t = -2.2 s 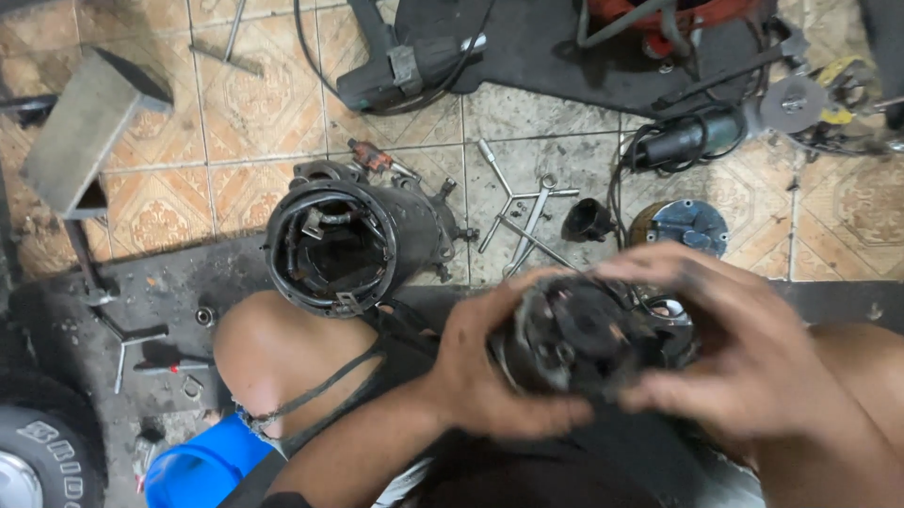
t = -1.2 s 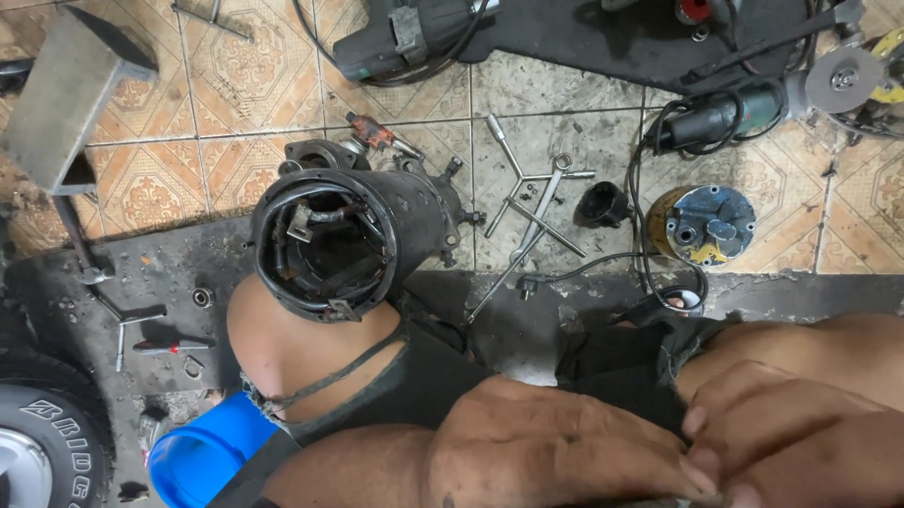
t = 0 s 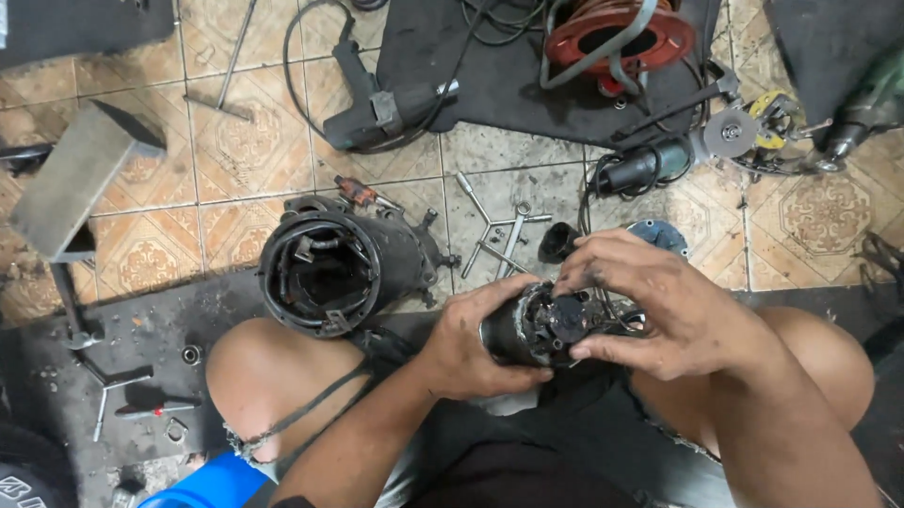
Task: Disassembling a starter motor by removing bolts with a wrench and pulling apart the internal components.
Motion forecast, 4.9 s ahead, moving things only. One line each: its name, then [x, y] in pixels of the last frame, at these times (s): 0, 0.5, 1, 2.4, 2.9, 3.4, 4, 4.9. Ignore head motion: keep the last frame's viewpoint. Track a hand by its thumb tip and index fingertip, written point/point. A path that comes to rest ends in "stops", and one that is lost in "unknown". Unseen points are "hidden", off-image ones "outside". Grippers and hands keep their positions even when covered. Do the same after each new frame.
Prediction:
cylindrical starter solenoid body: [523, 326] [530, 315] [540, 334] [528, 361] [534, 383] [533, 386] [481, 270] [484, 267]
contact plunger with disc and spring: [568, 316] [573, 291] [593, 312] [656, 290] [644, 285] [645, 279] [631, 232] [577, 279]
left hand: [540, 376]/[539, 283] [544, 363]/[533, 272] [538, 379]/[529, 286] [531, 405]/[533, 311] [540, 420]/[538, 334] [537, 437]/[534, 335] [455, 246]/[495, 255] [458, 246]/[489, 245]
right hand: [580, 354]/[568, 298] [587, 328]/[596, 246] [604, 343]/[582, 299] [661, 320]/[651, 260] [653, 315]/[644, 253] [652, 310]/[652, 249] [611, 251]/[631, 221] [592, 327]/[568, 220]

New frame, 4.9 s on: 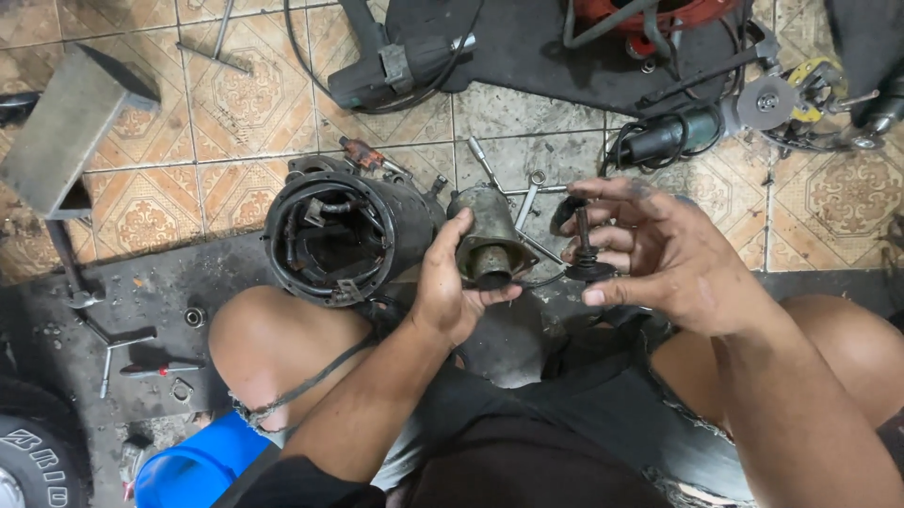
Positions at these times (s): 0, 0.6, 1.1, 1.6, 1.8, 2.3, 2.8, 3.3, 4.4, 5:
cylindrical starter solenoid body: [486, 237] [485, 240] [488, 242] [490, 244] [490, 243] [488, 246] [489, 247] [496, 283] [447, 391] [502, 294]
contact plunger with disc and spring: [586, 251] [583, 260] [592, 236] [599, 231] [598, 212] [621, 257] [614, 270] [607, 185] [570, 139] [560, 134]
left hand: [459, 214]/[492, 215] [462, 217]/[492, 216] [466, 219]/[498, 220] [467, 221]/[501, 226] [467, 221]/[498, 222] [466, 225]/[500, 228] [511, 284]/[483, 219] [535, 319]/[475, 228] [372, 430]/[499, 348] [517, 303]/[489, 231]
right hand: [600, 301]/[579, 187] [594, 316]/[591, 213] [600, 286]/[585, 197] [599, 261]/[595, 197] [604, 243]/[643, 208] [626, 276]/[654, 300] [624, 282]/[654, 288] [601, 195]/[621, 196] [568, 129]/[579, 123] [588, 217]/[600, 195]

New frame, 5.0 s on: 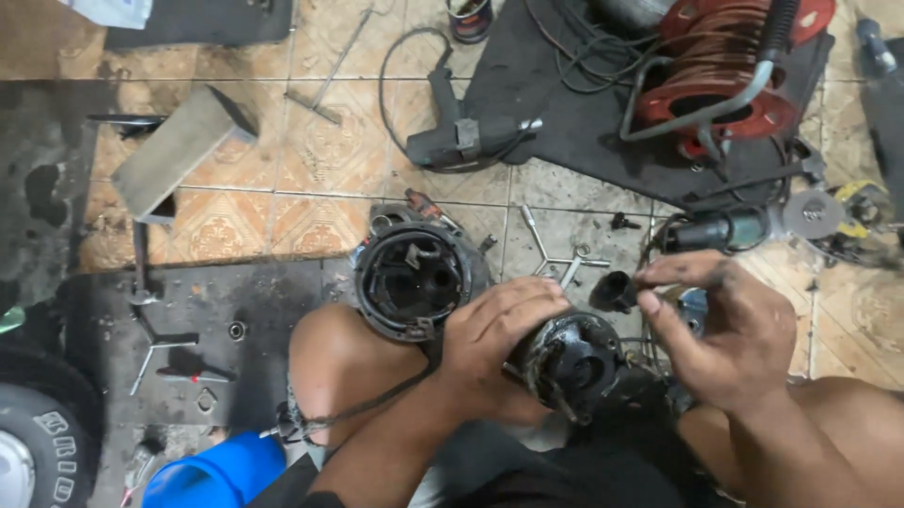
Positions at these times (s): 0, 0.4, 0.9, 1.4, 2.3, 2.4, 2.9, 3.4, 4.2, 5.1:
cylindrical starter solenoid body: [565, 361] [567, 337] [575, 344] [575, 348] [578, 366] [576, 367] [581, 366] [578, 371] [545, 370] [554, 370]
left hand: [574, 372]/[565, 301] [562, 360]/[566, 288] [562, 356]/[582, 295] [570, 377]/[581, 297] [586, 433]/[595, 324] [584, 433]/[597, 326] [582, 429]/[598, 329] [574, 431]/[595, 330] [547, 418]/[564, 320] [558, 391]/[559, 318]
right hand: [647, 301]/[662, 282] [647, 345]/[658, 322] [618, 352]/[616, 340] [612, 340]/[612, 337] [637, 393]/[619, 368] [639, 398]/[616, 377] [645, 392]/[640, 380] [667, 385]/[666, 367] [652, 404]/[675, 404] [625, 397]/[633, 393]

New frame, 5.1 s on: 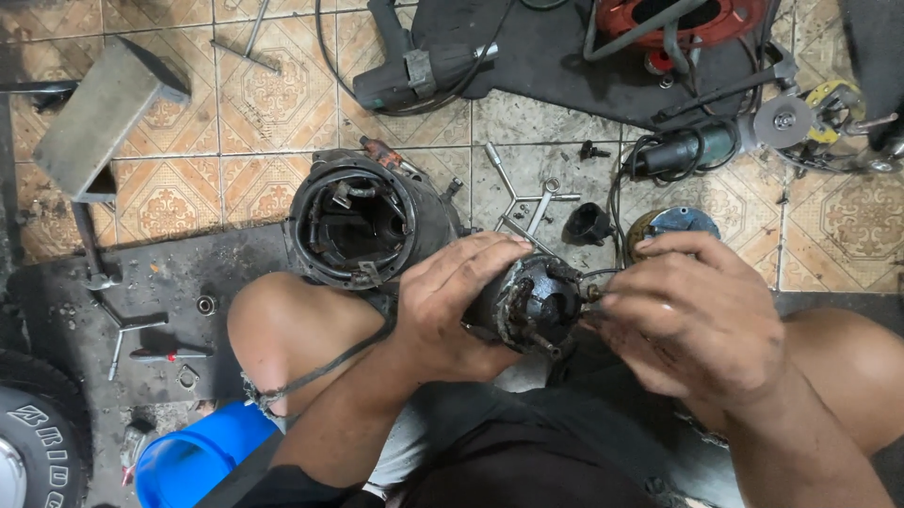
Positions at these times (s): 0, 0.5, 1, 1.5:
cylindrical starter solenoid body: [525, 302] [527, 302] [557, 435] [532, 391]
left hand: [533, 324]/[525, 247] [537, 335]/[526, 243] [531, 443]/[585, 389] [567, 436]/[574, 429]
right hand: [600, 322]/[607, 316] [611, 318]/[618, 314] [647, 299]/[694, 259] [633, 293]/[650, 255]

